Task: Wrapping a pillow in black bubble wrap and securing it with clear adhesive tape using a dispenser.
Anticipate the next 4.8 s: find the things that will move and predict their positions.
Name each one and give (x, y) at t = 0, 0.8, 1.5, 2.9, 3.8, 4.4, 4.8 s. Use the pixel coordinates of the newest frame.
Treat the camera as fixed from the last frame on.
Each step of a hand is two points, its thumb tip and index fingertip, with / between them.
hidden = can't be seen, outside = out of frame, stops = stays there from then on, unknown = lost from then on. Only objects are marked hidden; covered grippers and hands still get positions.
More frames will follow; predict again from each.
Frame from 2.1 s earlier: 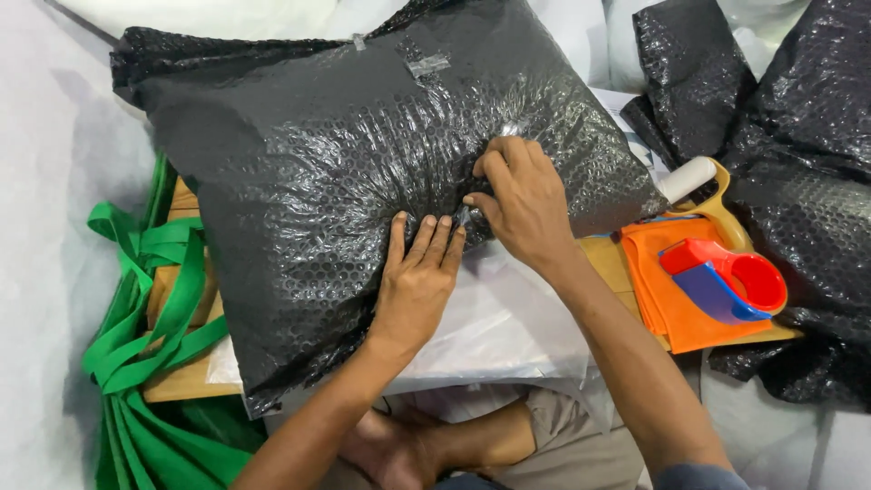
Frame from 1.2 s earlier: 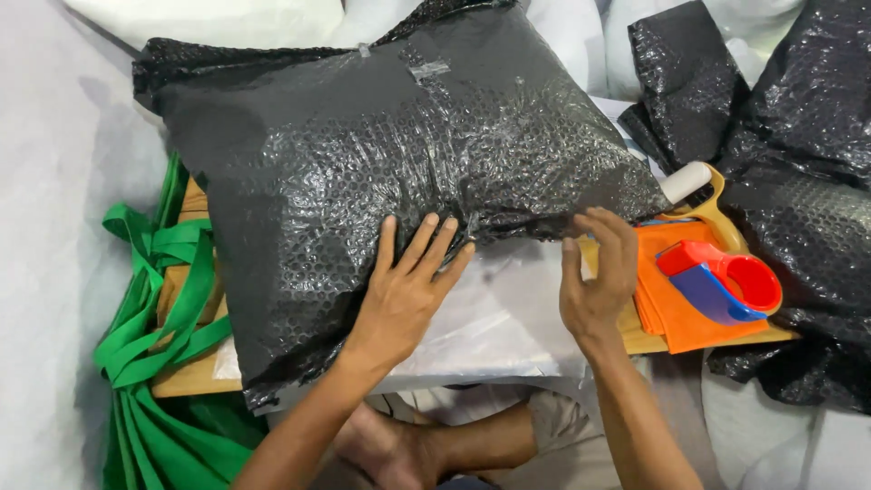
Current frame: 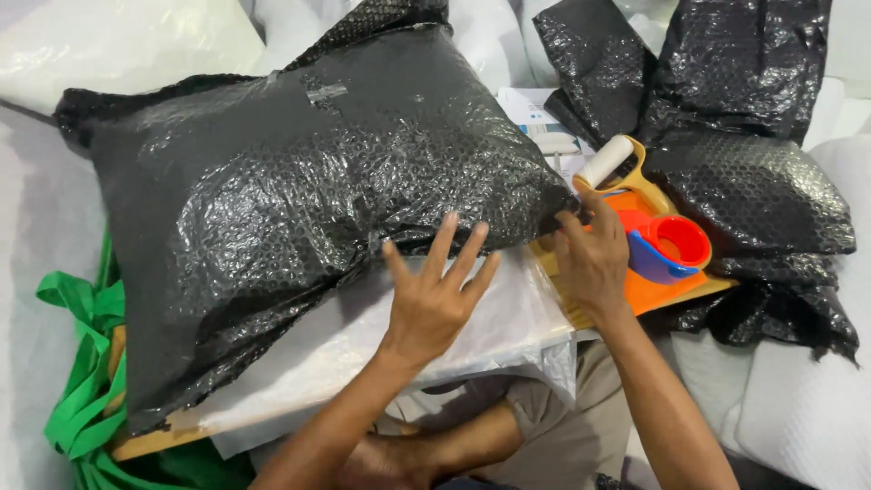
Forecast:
left hand: (473, 264)/(491, 252) (544, 228)/(548, 176) (519, 220)/(544, 169) (494, 273)/(515, 257) (493, 230)/(496, 236) (486, 220)/(484, 230) (489, 224)/(492, 231)
right hand: (561, 223)/(563, 216) (576, 224)/(584, 189) (561, 212)/(570, 203) (564, 236)/(546, 219) (536, 228)/(536, 223) (556, 207)/(556, 203) (543, 225)/(540, 183)

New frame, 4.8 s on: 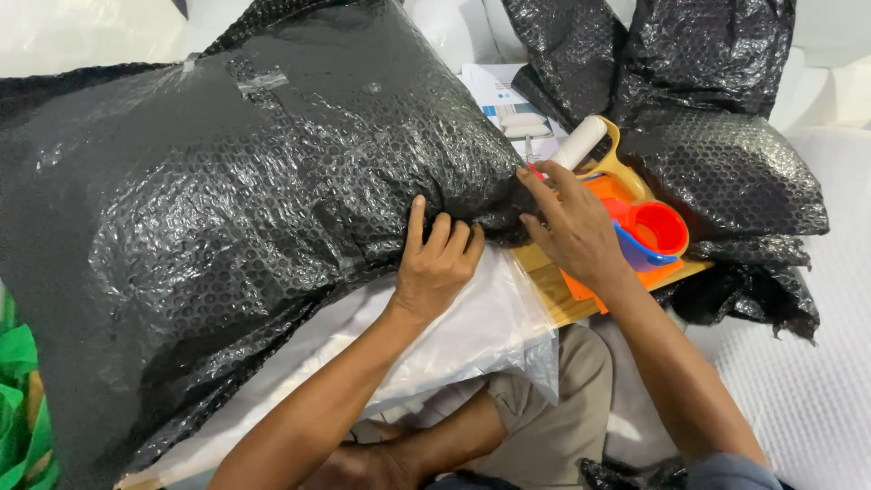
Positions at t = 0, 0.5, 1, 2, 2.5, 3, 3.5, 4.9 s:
red and blue tape dispenser: (645, 233) (645, 233) (645, 233) (645, 233) (645, 233) (645, 233) (642, 235) (562, 276)
left hand: (467, 224)/(472, 232) (468, 223)/(470, 236) (466, 224)/(466, 238) (460, 226)/(467, 229) (455, 223)/(467, 223) (450, 217)/(463, 207) (444, 215)/(463, 205) (493, 241)/(493, 211)
right hand: (524, 218)/(519, 175) (522, 225)/(514, 224) (499, 230)/(494, 231) (481, 223)/(489, 217) (483, 228)/(501, 167) (528, 238)/(565, 180) (630, 260)/(657, 267) (582, 310)/(568, 304)

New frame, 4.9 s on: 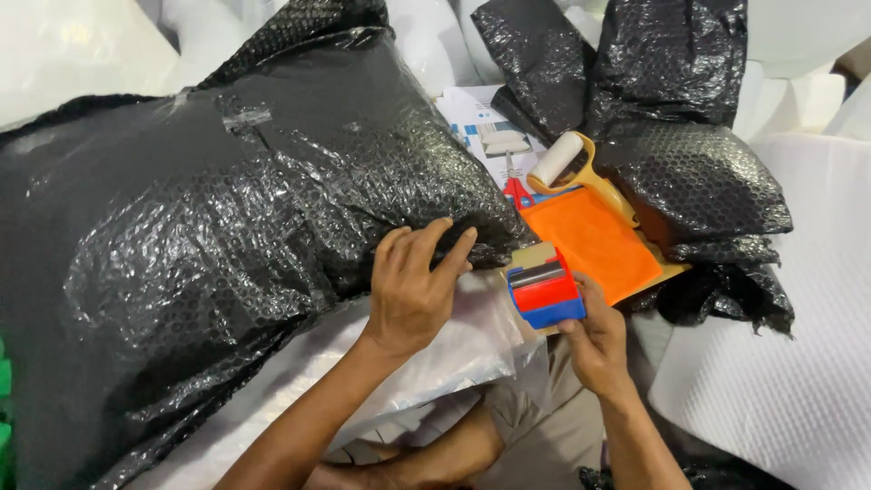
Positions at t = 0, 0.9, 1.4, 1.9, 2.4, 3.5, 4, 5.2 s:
red and blue tape dispenser: (543, 286) (527, 255) (512, 252) (516, 245) (526, 262) (527, 265) (538, 260) (621, 233)
left hand: (472, 256)/(471, 227) (463, 268)/(457, 213) (481, 248)/(478, 225) (471, 237)/(477, 235) (470, 222)/(472, 234) (482, 233)/(486, 237) (488, 237)/(499, 233) (487, 234)/(493, 210)
right hand: (563, 318)/(551, 313) (566, 293)/(566, 278) (549, 288)/(547, 268) (546, 286)/(540, 258) (544, 289)/(539, 267) (533, 280)/(549, 271) (537, 271)/(560, 266) (594, 242)/(627, 249)

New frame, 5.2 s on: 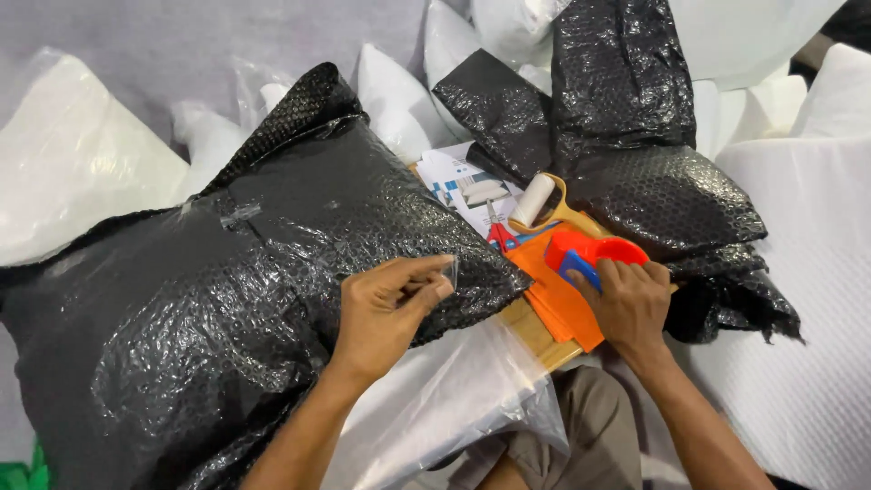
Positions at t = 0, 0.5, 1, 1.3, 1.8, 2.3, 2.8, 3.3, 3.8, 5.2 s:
pillow wrapped in black bubble wrap: (238, 302) (238, 302) (238, 302) (238, 302) (231, 301) (227, 304) (232, 301) (230, 303) (229, 302) (233, 324)
piece of clear tape: (450, 272) (487, 295) (488, 294) (491, 299) (530, 286) (455, 283) (456, 256) (445, 271) hidden (441, 273)
left hand: (448, 281)/(449, 260) (480, 312)/(489, 287) (480, 310)/(489, 286) (487, 317)/(495, 291) (469, 302)/(459, 271) (454, 314)/(453, 295) (448, 296)/(446, 298) (447, 288)/(439, 292) (458, 288)/(442, 278) (432, 264)/(431, 270)
right hand: (570, 271)/(603, 273) (486, 303)/(486, 277) (486, 303)/(492, 294) (483, 313)/(488, 304) (534, 287)/(548, 283) (485, 313)/(467, 299) (469, 280)/(466, 262) (469, 287)/(455, 281) (465, 275)/(467, 250) (461, 276)/(465, 267)

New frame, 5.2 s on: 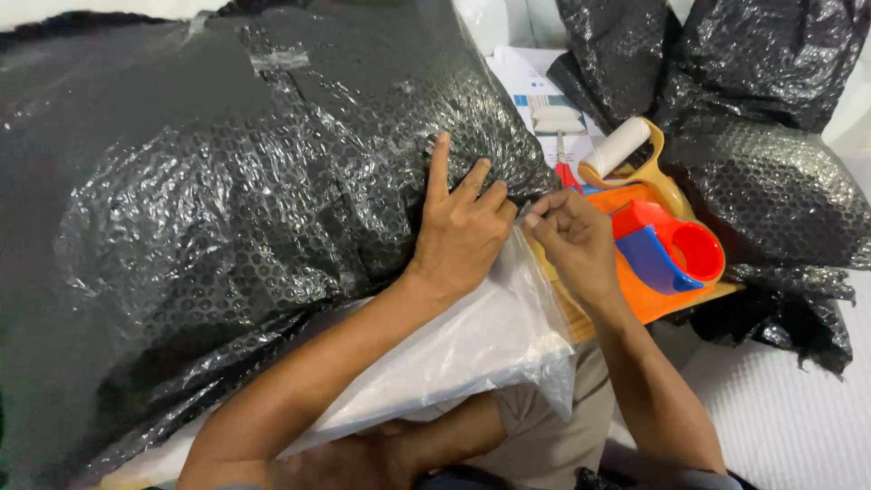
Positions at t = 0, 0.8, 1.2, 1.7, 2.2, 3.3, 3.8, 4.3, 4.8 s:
pillow wrapped in black bubble wrap: (245, 204) (250, 200) (258, 212) (262, 204) (246, 235) (225, 248) (229, 254) (252, 222) (254, 217)
piece of clear tape: (524, 215) (526, 202) hidden hidden hidden (543, 173) stops
left hand: (504, 198)/(499, 205) (509, 200)/(505, 204) (507, 196)/(502, 199) (437, 278)/(464, 248) outside outside outside outside (163, 485)/(166, 488)
right hand: (527, 220)/(533, 210) (529, 203)/(543, 195) (504, 248)/(520, 197) (480, 278)/(536, 198) (507, 280)/(566, 210) outside outside (188, 486)/(168, 473) (196, 467)/(203, 446)

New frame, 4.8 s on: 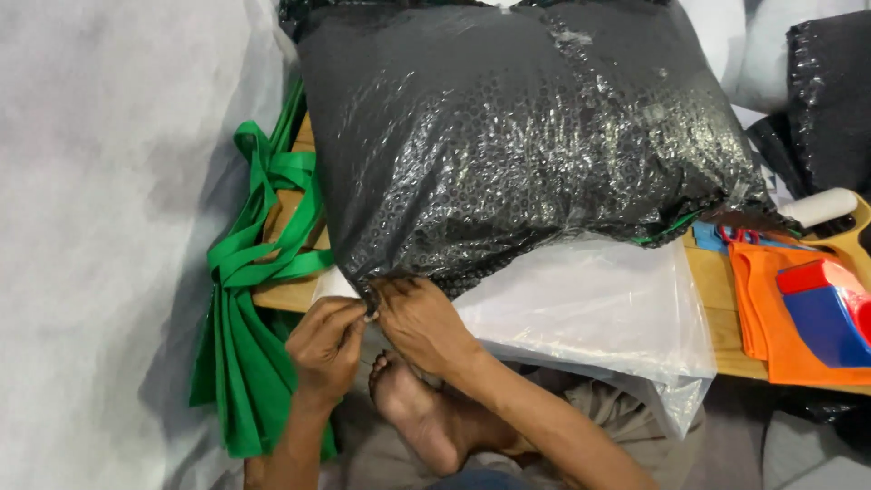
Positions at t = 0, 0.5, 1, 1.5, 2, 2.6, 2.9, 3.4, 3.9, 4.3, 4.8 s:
pillow wrapped in black bubble wrap: (517, 133) (525, 132) (511, 127) (514, 119) (528, 117) (525, 126) (569, 134) (547, 147) stops
red and blue tape dispenser: (829, 313) (829, 313) (829, 313) (829, 313) (829, 313) (827, 310) (810, 307) (704, 360) (648, 384) (616, 387) (600, 426)
left hand: (361, 307)/(366, 308) (376, 298)/(377, 298) (417, 294)/(407, 264) (402, 239)/(395, 242) (398, 233)/(392, 241) (392, 236)/(375, 226) (415, 254)/(388, 234) (626, 367)/(642, 328) (633, 388)/(643, 363) (606, 380)/(606, 379) (571, 382)/(575, 384)
right hand: (377, 310)/(379, 302) (438, 296)/(417, 273) (431, 246)/(429, 254) (429, 270)/(426, 272) (439, 270)/(439, 236) (822, 311)/(861, 306) (806, 320)/(854, 316) (756, 388)/(756, 388) (698, 405)/(692, 401) (663, 436)/(665, 408) (648, 447)/(662, 441)

